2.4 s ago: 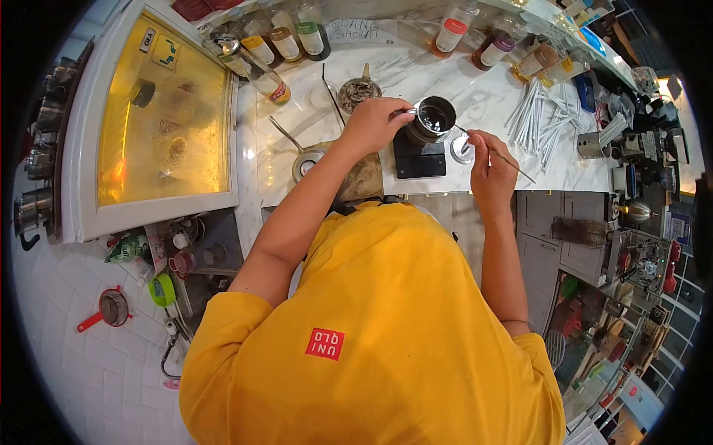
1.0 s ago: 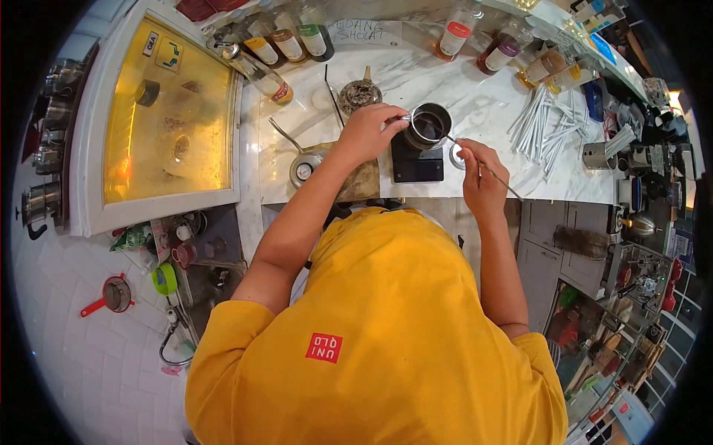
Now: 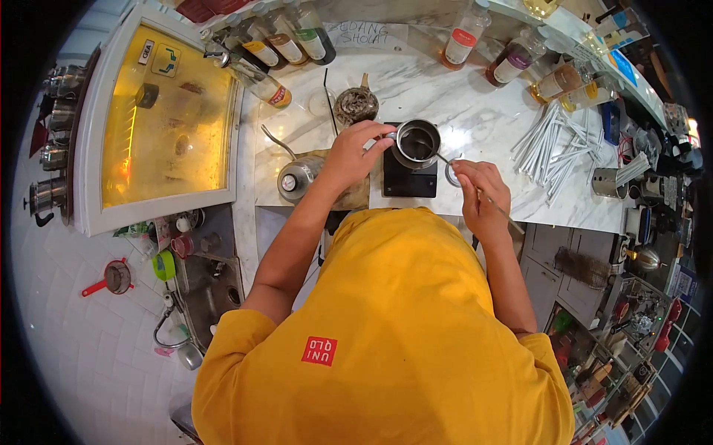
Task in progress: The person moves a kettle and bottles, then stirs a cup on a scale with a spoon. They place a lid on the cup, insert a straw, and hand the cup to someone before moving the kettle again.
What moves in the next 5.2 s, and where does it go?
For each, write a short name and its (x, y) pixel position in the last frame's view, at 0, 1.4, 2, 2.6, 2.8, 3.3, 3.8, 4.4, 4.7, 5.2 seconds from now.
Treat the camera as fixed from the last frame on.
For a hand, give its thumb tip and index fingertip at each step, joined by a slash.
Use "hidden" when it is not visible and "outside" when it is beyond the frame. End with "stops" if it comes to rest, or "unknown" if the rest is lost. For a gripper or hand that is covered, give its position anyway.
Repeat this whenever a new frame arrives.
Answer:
long bar spoon: (474, 187) (467, 187) (466, 186) (469, 187) (472, 182) (488, 168) (472, 180) stops
right hand: (456, 174)/(455, 168) (450, 175)/(450, 170) (451, 171)/(449, 169) (452, 173)/(452, 168) (456, 169)/(456, 164) (483, 159)/(468, 157) (460, 168)/(455, 164) (457, 166)/(457, 162) (454, 167)/(456, 162) (462, 165)/(459, 164)

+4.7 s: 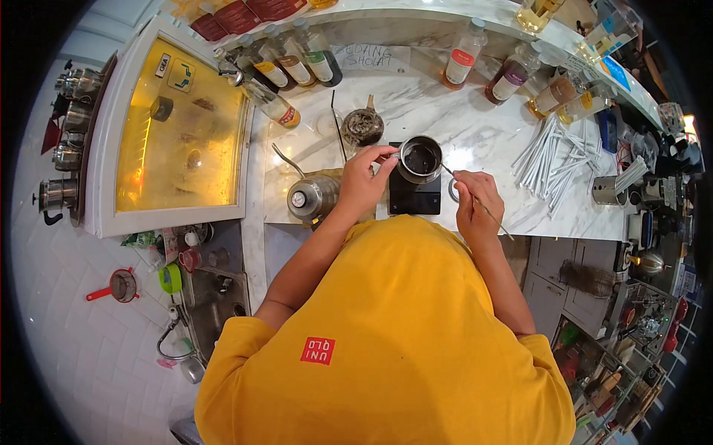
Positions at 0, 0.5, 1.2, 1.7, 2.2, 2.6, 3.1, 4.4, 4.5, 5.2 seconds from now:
steel drip coffee filter cup: (420, 158) (419, 158) (420, 158) (421, 156) (426, 144) (426, 149) (425, 151) (426, 146) stops
long bar spoon: (470, 194) (472, 192) (474, 194) (481, 196) (496, 198) (493, 198) (488, 199) (486, 199) stops
left hand: (394, 161)/(395, 152) (394, 160)/(394, 151) (395, 160)/(394, 153) (394, 158)/(394, 154) (395, 145)/(395, 140) (397, 152)/(396, 147) stops
right hand: (455, 181)/(457, 176) (463, 179)/(460, 178) (457, 183)/(457, 179) (467, 184)/(463, 178) (485, 184)/(478, 179) (474, 182)/(470, 179) (472, 185)/(468, 181) stops

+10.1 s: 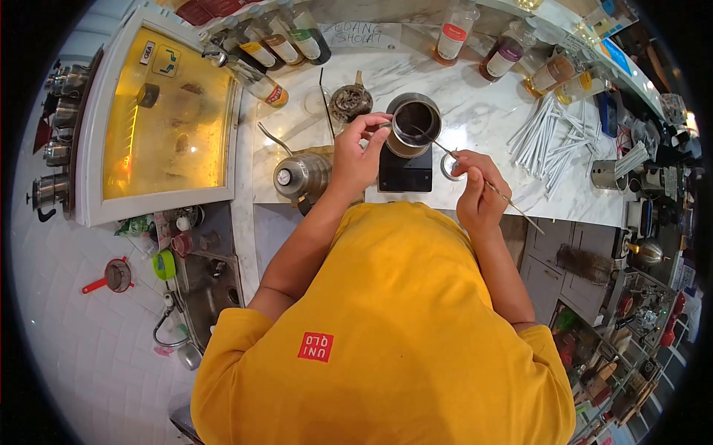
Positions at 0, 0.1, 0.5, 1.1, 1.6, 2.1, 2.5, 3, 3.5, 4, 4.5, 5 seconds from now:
steel drip coffee filter cup: (413, 121) (414, 121) (413, 124) (413, 125) (408, 135) (407, 132) (407, 129) (406, 130) (403, 124) (399, 118) (422, 117) (451, 143)
long bar spoon: (479, 176) (480, 173) (502, 146) (515, 199) (496, 203) (493, 200) (526, 187) (490, 146) (479, 157) (480, 156) (526, 165) (539, 190)
perforated metal filter press disc: (451, 166) (451, 166) (451, 166) (451, 166) (451, 166) (451, 166) (476, 153) (401, 129) (392, 133) (405, 119) (420, 114) (439, 137)
left hand: (387, 129)/(386, 123) (386, 129)/(386, 123) (386, 126)/(383, 122) (381, 127)/(379, 124) (373, 137)/(375, 132) (373, 134)/(373, 131) (375, 132)/(374, 128) (375, 132)/(374, 130) (373, 128)/(372, 128) (368, 122)/(367, 122) (388, 128)/(384, 126) (423, 158)/(416, 153)
right hand: (467, 162)/(458, 159) (468, 161)/(458, 158) (518, 143)/(494, 142) (534, 207)/(518, 200) (508, 205)/(496, 198) (508, 205)/(496, 198) (547, 191)/(528, 184) (514, 138)/(486, 138) (485, 147)/(464, 147) (512, 158)/(485, 148) (565, 188)/(543, 175) (564, 201)/(547, 193)

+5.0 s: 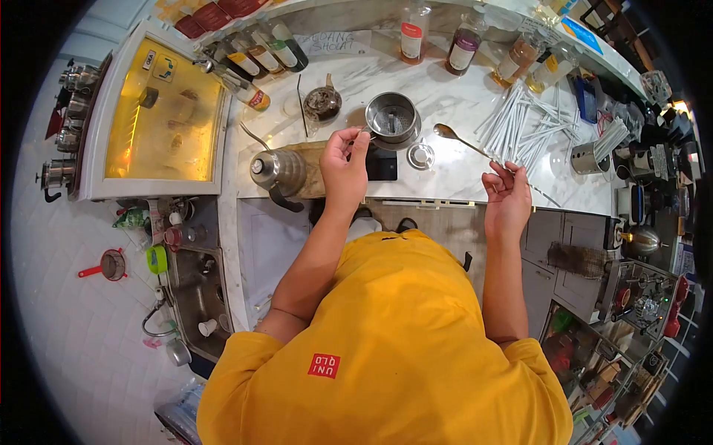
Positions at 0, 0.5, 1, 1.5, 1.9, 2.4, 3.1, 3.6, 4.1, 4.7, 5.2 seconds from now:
steel drip coffee filter cup: (392, 119) (393, 161) (318, 167) (318, 151) (321, 148) (377, 174) (420, 150) stops
long bar spoon: (496, 162) (484, 178) (455, 176) (443, 171) (451, 171) (494, 180) (496, 176) (476, 174) (466, 173) stops
perforated metal filter press disc: (391, 121) (390, 161) (319, 167) (320, 150) (323, 149) (378, 176) (419, 152) stops
left hand: (365, 133)/(361, 132) (368, 177)/(365, 173) (310, 188)/(311, 187) (314, 169)/(313, 170) (316, 167)/(316, 167) (361, 191)/(358, 189) (408, 159)/(405, 159) (412, 165)/(404, 160) (393, 192)/(384, 183) (371, 199)/(363, 188) (319, 175)/(314, 163)
right hand: (524, 170)/(506, 165) (502, 176)/(486, 176) (474, 170)/(458, 173) (461, 165)/(446, 169) (470, 165)/(454, 169) (512, 178)/(499, 178) (509, 176)/(497, 175) (487, 176)/(474, 174) (474, 177)/(461, 176) (463, 176)/(455, 178) (385, 188)/(382, 181)

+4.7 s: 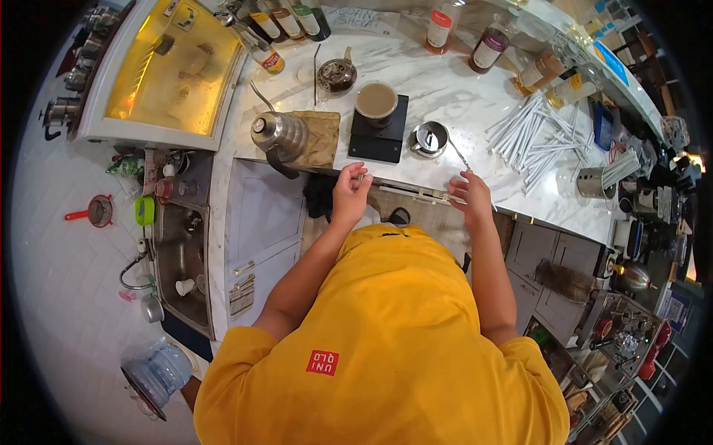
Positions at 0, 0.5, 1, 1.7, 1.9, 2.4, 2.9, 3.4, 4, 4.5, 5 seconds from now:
clear plastic cup lid: (306, 71) (306, 71) (306, 71) (306, 71) (303, 62) (273, 48) (264, 65) (340, 90) (378, 100) stops
black bendy straw: (315, 75) (315, 75) (315, 75) (315, 75) (316, 72) (302, 78) stops
left hand: (369, 177)/(363, 165) (321, 142)/(317, 129) (300, 72)/(299, 61) (303, 72)/(314, 51) (297, 65)/(311, 50) (266, 52)/(266, 34) (260, 66)/(248, 47) (322, 93)/(328, 79) (354, 96)/(348, 87) (357, 102)/(356, 102) (362, 101)/(359, 80)
right hand: (467, 171)/(458, 172) (386, 165)/(384, 158) (308, 137)/(314, 131) (307, 143)/(313, 137) unknown

